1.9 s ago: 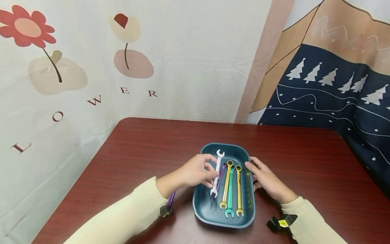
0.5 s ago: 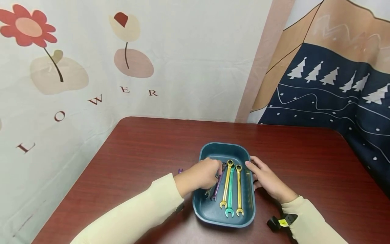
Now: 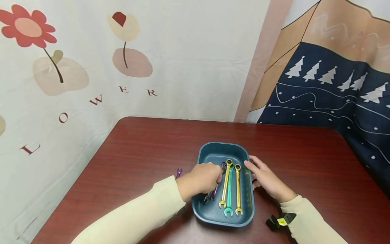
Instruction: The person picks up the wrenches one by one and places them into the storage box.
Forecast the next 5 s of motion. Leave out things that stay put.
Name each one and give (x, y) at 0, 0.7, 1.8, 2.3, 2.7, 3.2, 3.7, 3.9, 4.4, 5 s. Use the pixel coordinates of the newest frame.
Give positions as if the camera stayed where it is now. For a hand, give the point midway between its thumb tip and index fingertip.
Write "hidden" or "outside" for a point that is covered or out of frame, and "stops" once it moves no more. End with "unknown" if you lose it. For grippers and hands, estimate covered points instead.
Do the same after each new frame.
left hand: (210, 184) (214, 182) (209, 169) (199, 167) (190, 166) (178, 168) (174, 176) (173, 177) (172, 181) (170, 181)

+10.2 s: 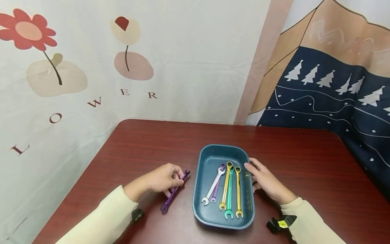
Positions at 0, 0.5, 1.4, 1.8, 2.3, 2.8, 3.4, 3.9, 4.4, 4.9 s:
large purple wrench: (175, 190) (181, 185) (198, 182) (204, 182) (211, 183) (222, 188) (231, 188) (233, 191) (236, 192) (238, 192)
left hand: (177, 184) (182, 178) (200, 174) (206, 174) (213, 175) (223, 180) (231, 181) (232, 182) stops

